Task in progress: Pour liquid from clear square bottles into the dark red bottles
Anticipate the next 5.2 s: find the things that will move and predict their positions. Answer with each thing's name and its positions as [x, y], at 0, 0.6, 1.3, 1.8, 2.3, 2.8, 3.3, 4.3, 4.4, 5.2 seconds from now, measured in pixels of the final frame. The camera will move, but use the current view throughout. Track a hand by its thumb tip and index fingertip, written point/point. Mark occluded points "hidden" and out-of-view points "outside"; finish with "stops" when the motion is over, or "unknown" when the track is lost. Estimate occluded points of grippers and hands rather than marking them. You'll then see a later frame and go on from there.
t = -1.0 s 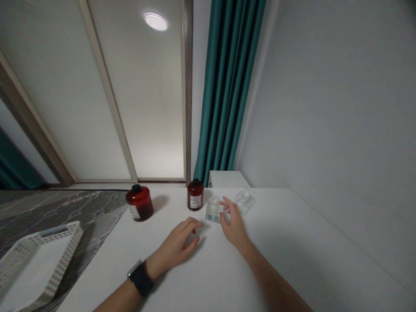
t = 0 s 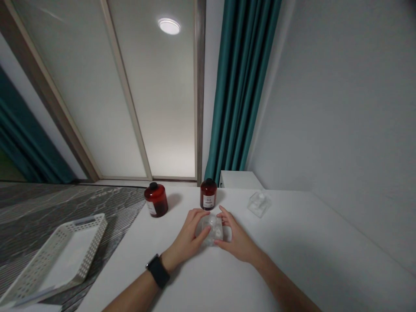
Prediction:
clear square glass bottle: [212, 231] [211, 233] [212, 233] [216, 238] [218, 240] stops
clear bottle stopper with wand: [213, 222] [210, 224] [212, 226] [217, 229] [219, 231] stops
left hand: [208, 227]/[212, 215] [211, 228]/[214, 226] [210, 241]/[210, 222] [214, 248]/[212, 228] [217, 251]/[213, 230] stops
right hand: [215, 243]/[218, 207] [212, 246]/[215, 210] [218, 241]/[218, 208] [215, 235]/[217, 208] [220, 236]/[219, 207] [219, 240]/[216, 210] [224, 239]/[218, 209] [220, 239]/[217, 209] [223, 241]/[215, 211] [219, 236]/[217, 212]

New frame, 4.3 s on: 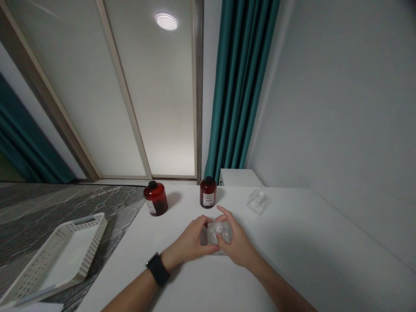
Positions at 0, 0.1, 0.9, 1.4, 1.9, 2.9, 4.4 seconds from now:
clear bottle stopper with wand: [219, 228] [219, 228] [220, 227] [226, 221] [230, 217] [236, 215] [242, 212]
right hand: [220, 236]/[217, 207] [223, 239]/[215, 209] [218, 234]/[217, 210] [223, 224]/[220, 211] [226, 219]/[224, 204] [233, 214]/[233, 204] [237, 212]/[237, 201]

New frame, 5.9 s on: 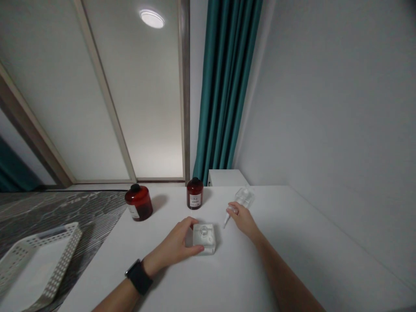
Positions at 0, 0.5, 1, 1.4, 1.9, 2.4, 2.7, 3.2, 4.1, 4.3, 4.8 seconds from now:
clear square glass bottle: [204, 238] [204, 238] [204, 238] [205, 238] [204, 238] [201, 236] [199, 231] [200, 219] [196, 223] stops
dark red bottle: [139, 204] [139, 204] [139, 204] [139, 204] [139, 204] [139, 204] [139, 204] [139, 204] [137, 206] [138, 206] [150, 203]
black bottle cap: [135, 188] [135, 188] [135, 188] [135, 188] [135, 188] [135, 188] [135, 188] [135, 188] [135, 189] [136, 188] [151, 192]
left hand: [199, 247]/[200, 227] [199, 248]/[200, 228] [199, 248]/[200, 228] [199, 247]/[200, 228] [200, 248]/[199, 227] [201, 245]/[199, 225] [198, 239]/[198, 220] [185, 219]/[185, 208] [143, 202]/[132, 192] [143, 202]/[133, 193] [156, 207]/[147, 192]
right hand: [227, 208]/[228, 206] [228, 213]/[223, 207] [232, 216]/[226, 205] [230, 212]/[227, 203] [214, 223]/[212, 204] [207, 244]/[203, 213] [203, 242]/[203, 210] [202, 227]/[207, 203] stops

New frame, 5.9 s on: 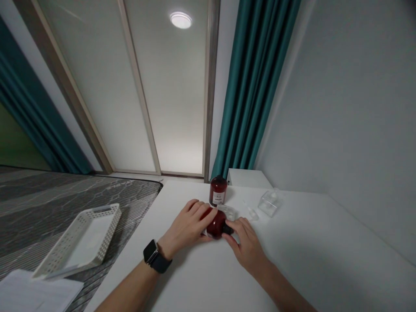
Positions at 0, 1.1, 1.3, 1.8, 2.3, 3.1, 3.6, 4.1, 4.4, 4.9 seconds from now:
right hand: [224, 233]/[223, 223] [227, 236]/[221, 228] [229, 235]/[223, 227] [229, 236]/[226, 223] [231, 235]/[225, 223] [231, 234]/[227, 225] [229, 235]/[225, 222] [228, 233]/[224, 224] [233, 236]/[222, 234] [231, 236]/[221, 231]

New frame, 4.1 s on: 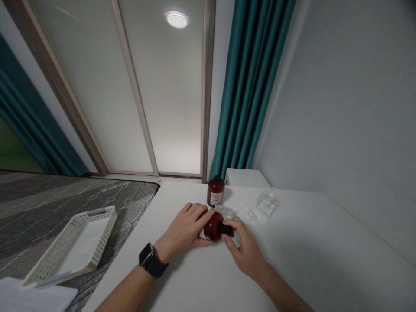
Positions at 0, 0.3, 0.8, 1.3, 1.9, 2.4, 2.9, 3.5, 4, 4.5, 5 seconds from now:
clear square glass bottle: [226, 214] [226, 214] [226, 214] [226, 214] [226, 214] [226, 214] [226, 214] [225, 221] [226, 221] [230, 222] [239, 223]
dark red bottle: [212, 226] [212, 226] [212, 227] [210, 223] [204, 218] [204, 217] [200, 215] [197, 215] [199, 215] [202, 217] [204, 218]
black bottle cap: [228, 230] [227, 228] [228, 228] [250, 211] [243, 211] [242, 211] [243, 213] [243, 213] [243, 213] [243, 213] hidden
left hand: [215, 240]/[216, 213] [215, 240]/[215, 214] [216, 242]/[216, 214] [213, 240]/[212, 209] [208, 230]/[207, 206] [205, 229]/[206, 205] [203, 225]/[203, 203] [198, 219]/[197, 196] [205, 223]/[197, 195] [210, 227]/[204, 200] [215, 230]/[205, 201]
right hand: [226, 234]/[222, 225] [231, 237]/[220, 235] [229, 237]/[219, 233] [246, 213]/[245, 207] [241, 208]/[242, 208] [241, 211]/[240, 203] [233, 218]/[234, 204] [222, 229]/[225, 207] [221, 231]/[227, 204] [221, 230]/[226, 211] [222, 234]/[230, 207]

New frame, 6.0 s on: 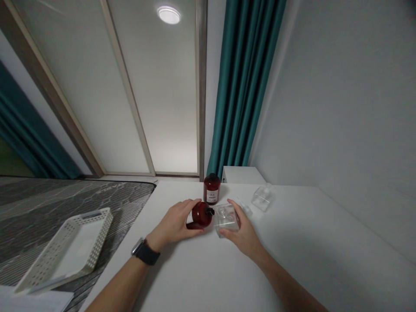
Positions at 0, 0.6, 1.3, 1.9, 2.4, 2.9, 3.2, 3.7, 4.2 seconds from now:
clear square glass bottle: [226, 219] [227, 218] [229, 218] [232, 218] [232, 219] [235, 220] [238, 220] [239, 217] [238, 216]
dark red bottle: [200, 216] [201, 218] [203, 218] [205, 217] [206, 218] [209, 218] stops
left hand: [203, 231]/[204, 201] [204, 234]/[206, 205] [205, 232]/[206, 204] [208, 231]/[207, 203] [210, 233]/[208, 205] [212, 234]/[210, 206] [213, 236]/[211, 207] stops
right hand: [219, 229]/[226, 201] [220, 230]/[228, 196] [223, 229]/[227, 198] [225, 227]/[229, 199] [226, 229]/[229, 199] [230, 230]/[230, 199] [232, 231]/[230, 198] stops

